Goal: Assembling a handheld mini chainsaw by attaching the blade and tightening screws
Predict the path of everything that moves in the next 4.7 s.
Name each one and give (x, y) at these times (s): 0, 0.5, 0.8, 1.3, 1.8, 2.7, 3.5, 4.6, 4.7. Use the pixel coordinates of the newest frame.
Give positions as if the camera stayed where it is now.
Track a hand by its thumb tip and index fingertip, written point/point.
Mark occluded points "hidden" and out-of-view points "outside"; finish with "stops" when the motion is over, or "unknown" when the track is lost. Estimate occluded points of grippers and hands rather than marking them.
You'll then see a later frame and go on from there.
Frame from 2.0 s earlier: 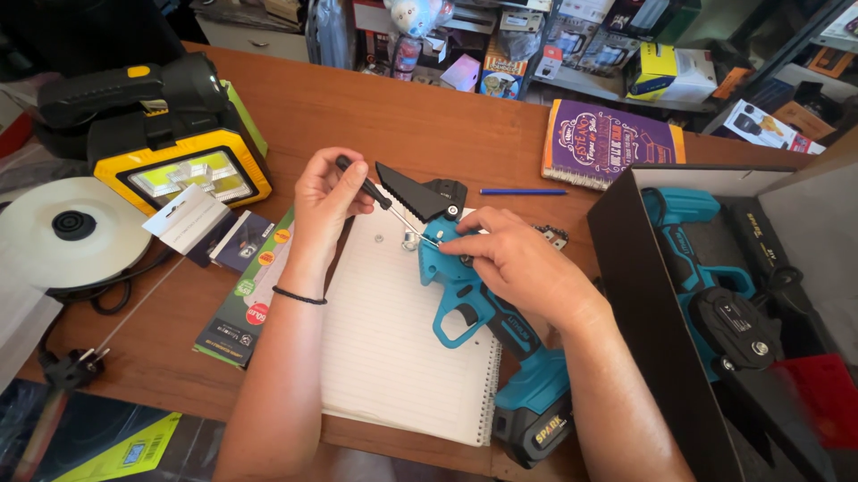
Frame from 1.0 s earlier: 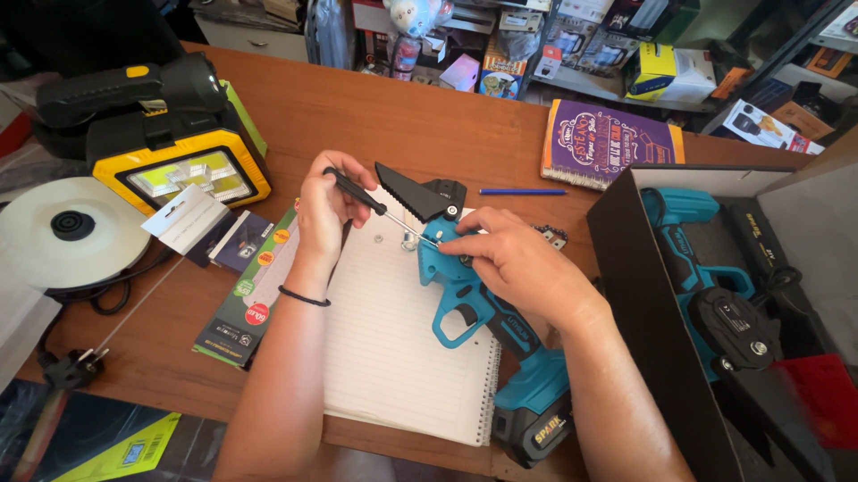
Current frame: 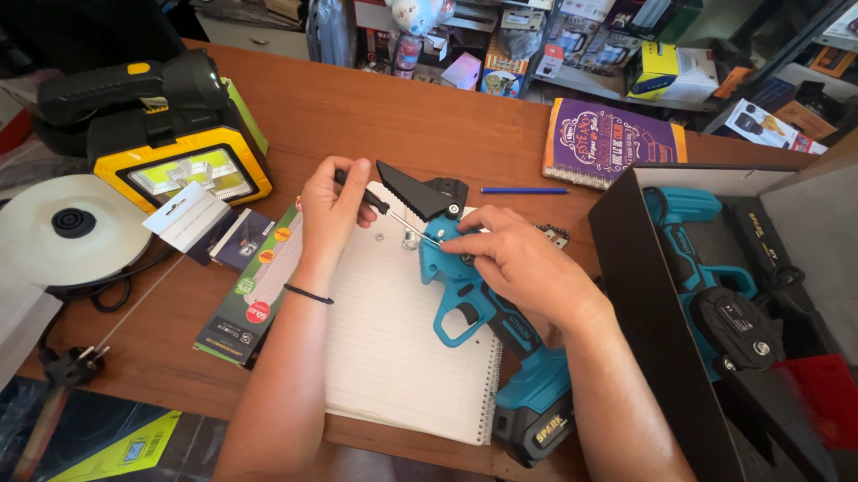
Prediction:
left hand: (365, 162)/(365, 172) (352, 167)/(364, 149) (356, 165)/(364, 157) (351, 156)/(364, 175) (340, 166)/(366, 169) (354, 156)/(369, 165) (335, 156)/(359, 150) stops

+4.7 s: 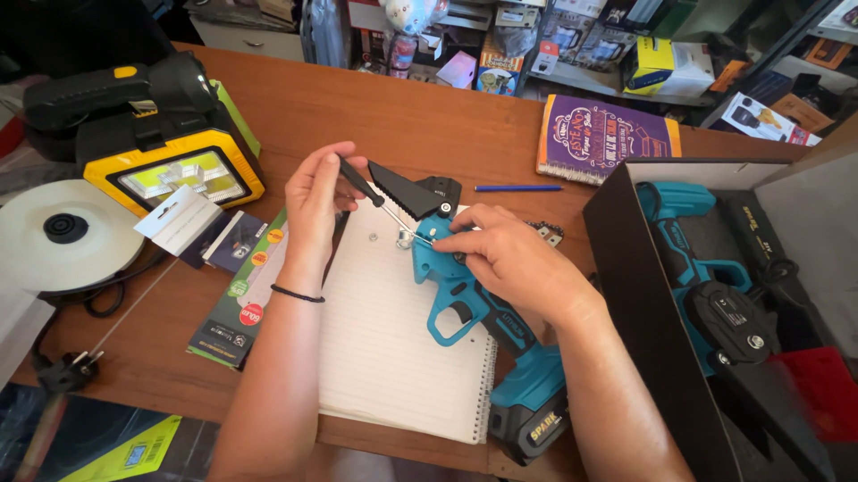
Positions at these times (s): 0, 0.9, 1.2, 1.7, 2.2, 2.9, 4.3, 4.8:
left hand: (330, 156)/(349, 146) (325, 161)/(347, 149) (338, 156)/(348, 152) (335, 153)/(352, 171) (337, 172)/(352, 149) (344, 163)/(353, 155) (330, 173)/(352, 162) (337, 159)/(351, 160)

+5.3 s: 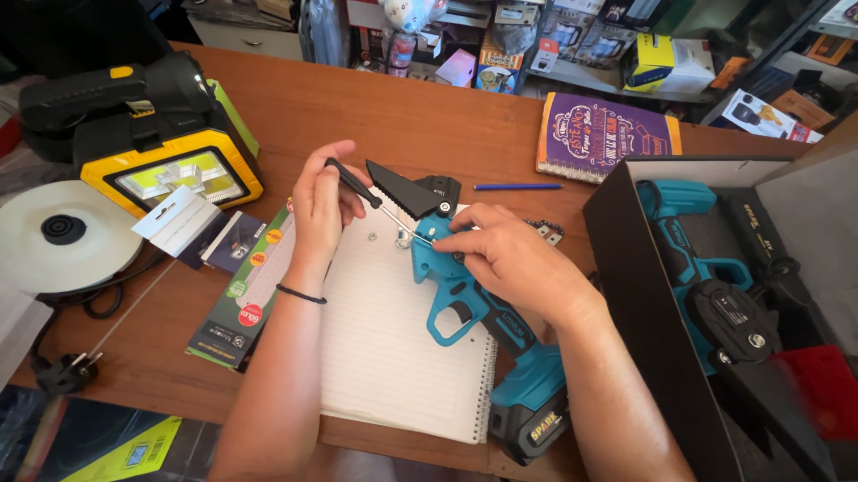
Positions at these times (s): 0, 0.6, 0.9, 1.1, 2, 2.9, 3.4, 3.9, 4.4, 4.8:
left hand: (330, 169)/(350, 147) (326, 176)/(347, 156) (334, 170)/(350, 149) (336, 164)/(353, 149) (307, 157)/(328, 203) (313, 154)/(336, 204) (326, 157)/(343, 181) (337, 158)/(346, 165) (346, 165)/(340, 158) (344, 167)/(347, 159)

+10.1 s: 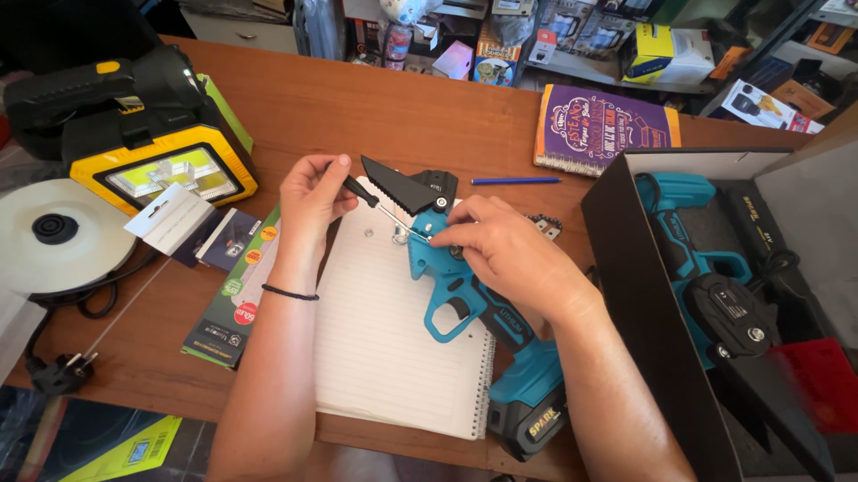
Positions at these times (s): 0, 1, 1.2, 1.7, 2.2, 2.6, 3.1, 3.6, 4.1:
left hand: (345, 158)/(343, 162) (347, 158)/(344, 164) (339, 156)/(345, 164) (343, 156)/(346, 153) (326, 163)/(345, 148) (335, 160)/(347, 150) (336, 154)/(343, 167) (319, 159)/(351, 153) (333, 154)/(350, 150)

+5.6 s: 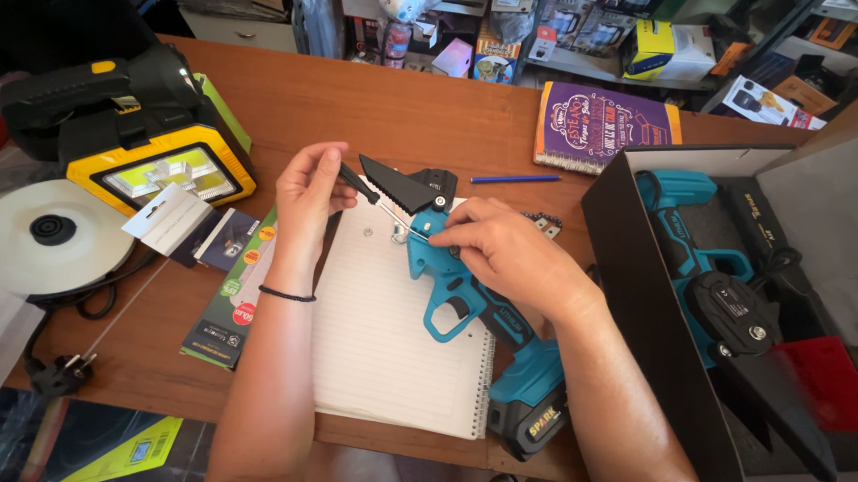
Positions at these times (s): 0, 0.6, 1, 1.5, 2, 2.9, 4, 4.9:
left hand: (333, 149)/(343, 148) (330, 152)/(335, 161) (320, 150)/(343, 145) (330, 153)/(335, 163) (318, 155)/(343, 149) (338, 151)/(325, 147) stops

